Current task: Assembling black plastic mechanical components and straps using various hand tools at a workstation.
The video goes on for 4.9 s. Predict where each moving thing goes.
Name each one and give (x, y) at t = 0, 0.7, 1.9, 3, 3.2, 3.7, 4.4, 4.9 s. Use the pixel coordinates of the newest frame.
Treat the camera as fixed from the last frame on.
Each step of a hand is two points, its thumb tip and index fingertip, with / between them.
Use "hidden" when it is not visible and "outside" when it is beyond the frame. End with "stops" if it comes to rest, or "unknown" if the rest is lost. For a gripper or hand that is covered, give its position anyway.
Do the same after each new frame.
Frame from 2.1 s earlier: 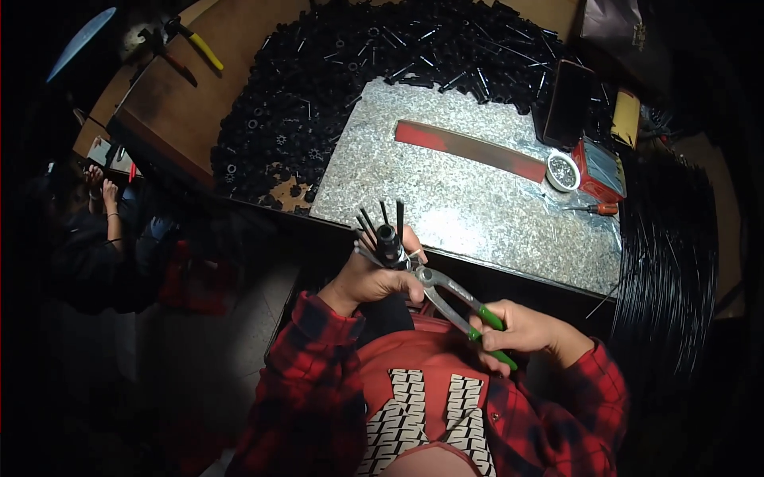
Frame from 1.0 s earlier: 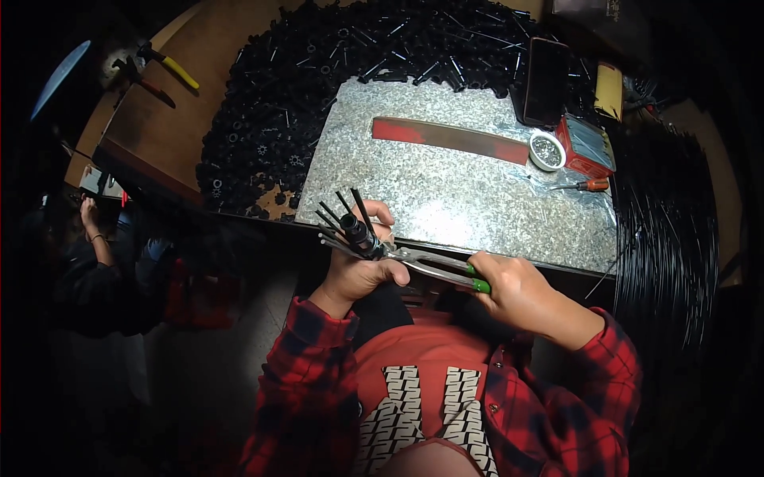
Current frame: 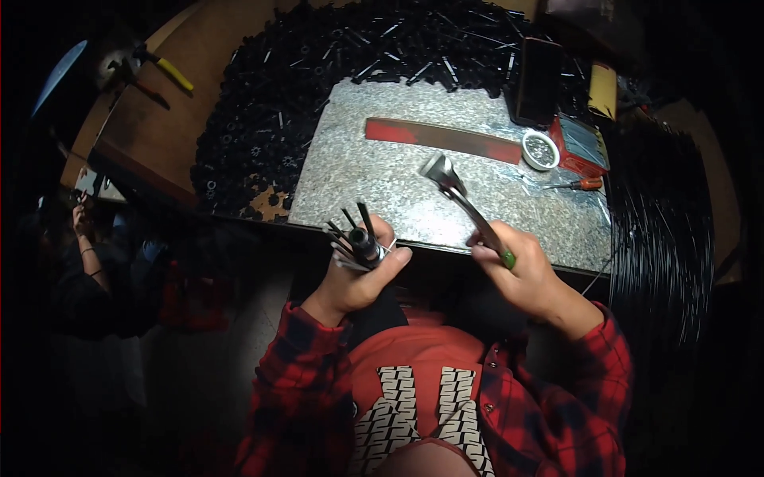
green-handled pincers: (468, 209) (447, 236) (463, 239) (451, 290) (452, 313) (445, 280) (457, 302) (461, 295)
bundle of black umbrella ribs with runner: (359, 241) (323, 231) (342, 243) (348, 269) (355, 279) (349, 255) (376, 247) (376, 237)
left hand: (398, 254)/(381, 248) (356, 275)/(362, 246) (381, 285)/(372, 255) (382, 314)/(372, 261) (384, 329)/(391, 264) (382, 306)/(394, 245) (401, 299)/(407, 252) (409, 295)/(410, 254)
right hand: (472, 260)/(476, 255) (482, 255)/(503, 249) (503, 236)/(518, 226) (485, 315)/(500, 294) (480, 351)/(478, 329) (490, 311)/(493, 291) (498, 324)/(496, 347) (500, 335)/(499, 329)

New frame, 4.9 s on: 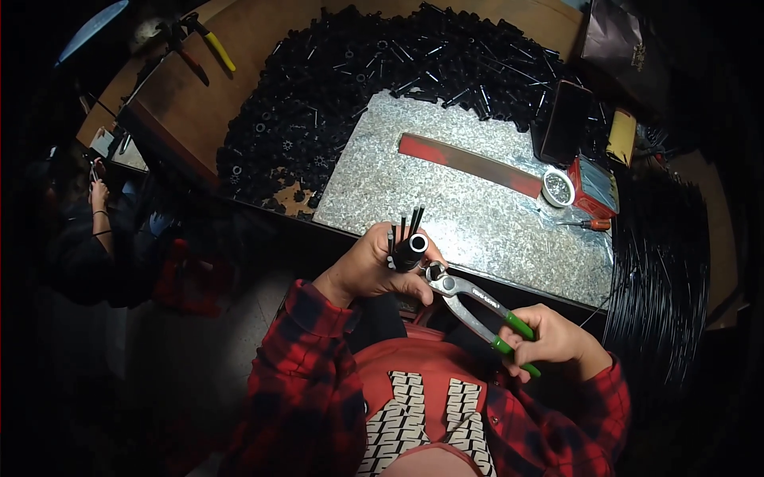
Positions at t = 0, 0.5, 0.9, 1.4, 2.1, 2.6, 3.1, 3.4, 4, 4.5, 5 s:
green-handled pincers: (475, 312) (482, 283) (480, 283) (479, 281) (467, 291) (553, 210) (536, 172) (527, 173) (534, 164) (510, 223) (485, 253)
bundle of black umbrella ribs with runner: (408, 247) (421, 239) (416, 234) (418, 238) (408, 238) (341, 224) (336, 229) (341, 232) (355, 235) (394, 233) (395, 253)
left hand: (431, 306)/(438, 267) (448, 299)/(446, 251) (443, 298)/(441, 251) (440, 298)/(439, 254) (437, 293)/(431, 258) (381, 243)/(368, 237) (377, 248)/(364, 245) (382, 254)/(369, 249) (392, 251)/(376, 247) (423, 263)/(408, 217) (425, 288)/(407, 228)
right hand: (507, 354)/(505, 349) (515, 312)/(507, 255) (512, 313)/(495, 260) (514, 310)/(492, 260) (476, 321)/(471, 302) (538, 235)/(542, 223) (557, 193)/(561, 192) (554, 190)/(557, 192) (559, 188)/(561, 183) (465, 240)/(467, 239) (423, 271)/(425, 264)

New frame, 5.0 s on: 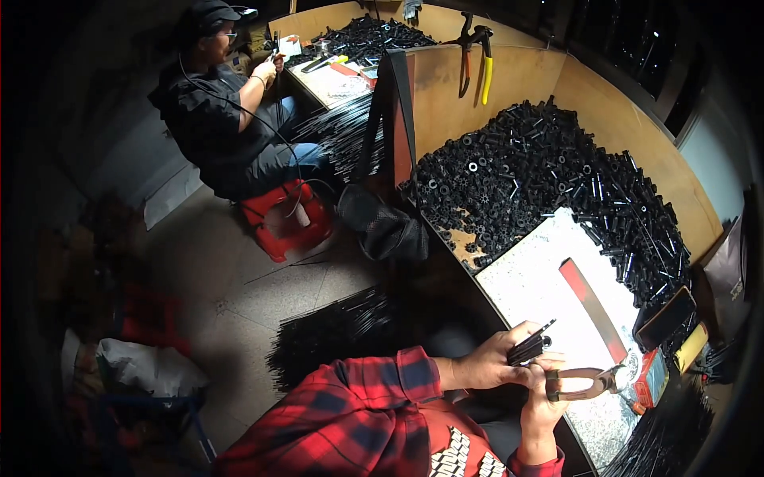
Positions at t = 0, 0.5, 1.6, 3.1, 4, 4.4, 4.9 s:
green-handled pincers: (581, 383) (578, 387) (562, 384) (557, 377) (554, 384) (549, 384) (541, 393)
bundle of black umbrella ribs with runner: (529, 347) (529, 354) (524, 353) (512, 349) stops
left hand: (537, 385)/(544, 334) (536, 394)/(546, 343) (530, 389)/(541, 342) (515, 395)/(523, 367) (518, 385)/(521, 372) (517, 388)/(518, 371) (521, 389)/(529, 346)
right hand: (533, 370)/(539, 366) (532, 375)/(538, 369) (523, 379)/(531, 372) (522, 370)/(521, 367) (504, 378)/(528, 363) (510, 375)/(529, 364) (519, 373)/(528, 365)

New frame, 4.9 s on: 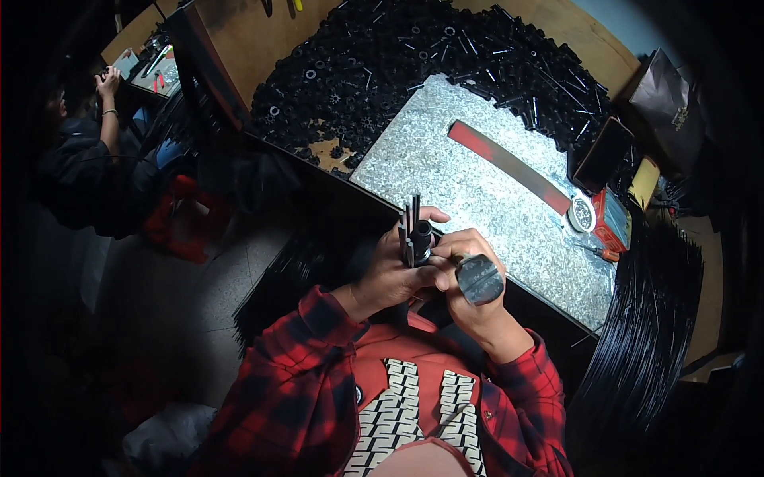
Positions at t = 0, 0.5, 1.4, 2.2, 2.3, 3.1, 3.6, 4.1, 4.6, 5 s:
green-handled pincers: (477, 279) (463, 231) (464, 273) (466, 276) (465, 276) (467, 278) (470, 276) (477, 270) (475, 273) (473, 275)
bundle of black umbrella ribs with runner: (417, 237) (386, 225) (393, 224) (403, 227) (403, 227) (406, 230) (401, 235) (385, 235) (377, 237) (375, 237)
left hand: (450, 284)/(439, 231) (435, 288)/(431, 221) (437, 284)/(432, 236) (451, 281)/(439, 237) (451, 280)/(439, 236) (451, 286)/(442, 242) (448, 298)/(440, 243) (440, 294)/(432, 239) stops
right hand: (441, 264)/(444, 253) (412, 257)/(422, 247) (504, 301)/(489, 255) (498, 305)/(493, 251) (498, 305)/(494, 251) (499, 304)/(496, 252) (495, 292)/(493, 246) (509, 285)/(498, 237) (507, 289)/(491, 239) (500, 295)/(485, 244)

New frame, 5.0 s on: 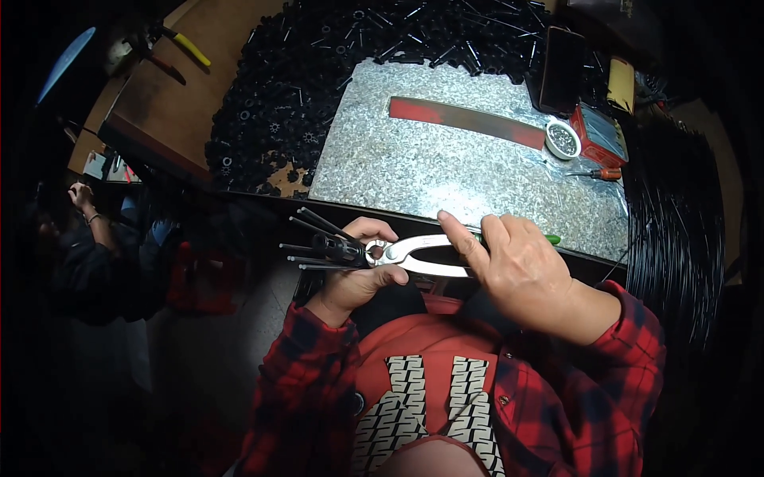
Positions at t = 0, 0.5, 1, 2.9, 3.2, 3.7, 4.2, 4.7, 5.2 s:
green-handled pincers: (433, 255) (439, 261) (443, 272) (586, 213) stops
bundle of black umbrella ribs with runner: (334, 248) (333, 249) (342, 256) (565, 241) (464, 247) (468, 253) (469, 249) (471, 239) (507, 187)
left hand: (406, 286)/(395, 233) (391, 292)/(386, 226) (411, 273)/(401, 254) (437, 277)/(444, 264) (476, 219)/(423, 116) (491, 197)/(493, 195) (499, 222)/(483, 204) (497, 197)/(484, 191) (299, 156)/(295, 148)
right hand: (488, 262)/(448, 215) (492, 264)/(456, 223) (494, 277)/(452, 235) (490, 269)/(496, 265) (428, 298)/(433, 295) (462, 291)/(457, 260) (475, 257)/(494, 238) (480, 232)/(493, 221) (504, 192)/(500, 183)

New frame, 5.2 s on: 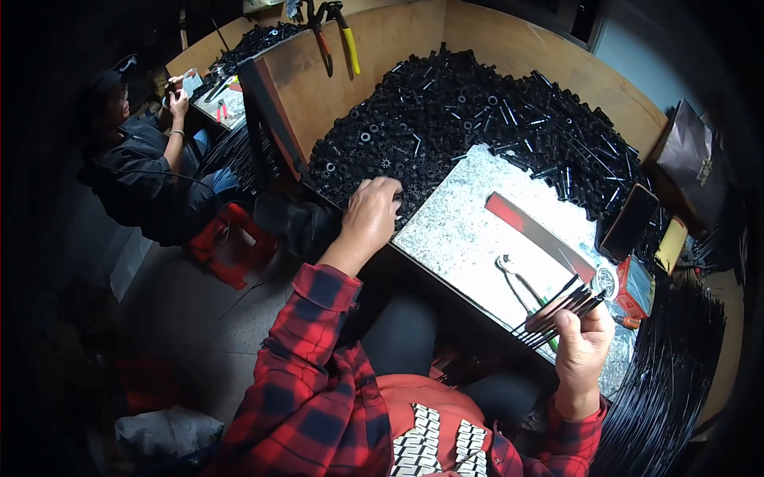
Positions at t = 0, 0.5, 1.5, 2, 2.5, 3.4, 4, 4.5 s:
bundle of black umbrella ribs with runner: (559, 310) (560, 310) (498, 299) (489, 305) (490, 312) (503, 331) (442, 351) (459, 359)
round black plastic notched cap: hidden (415, 201) (510, 240) (506, 244) (508, 251) (551, 269) (472, 318) (472, 341)
left hand: (400, 202)/(401, 193) (411, 211)/(418, 198) (501, 257)/(515, 228) (494, 252)/(505, 232) (498, 263)/(516, 236) (542, 302)/(536, 251) (459, 347)/(462, 308) (464, 353)/(469, 337)
right hand: (556, 313)/(555, 305) (560, 308)/(556, 297) (499, 280)/(507, 283) (494, 279)/(487, 277) (500, 276)/(486, 292) (532, 294)/(539, 273) (456, 341)/(463, 321) (467, 349)/(467, 351)

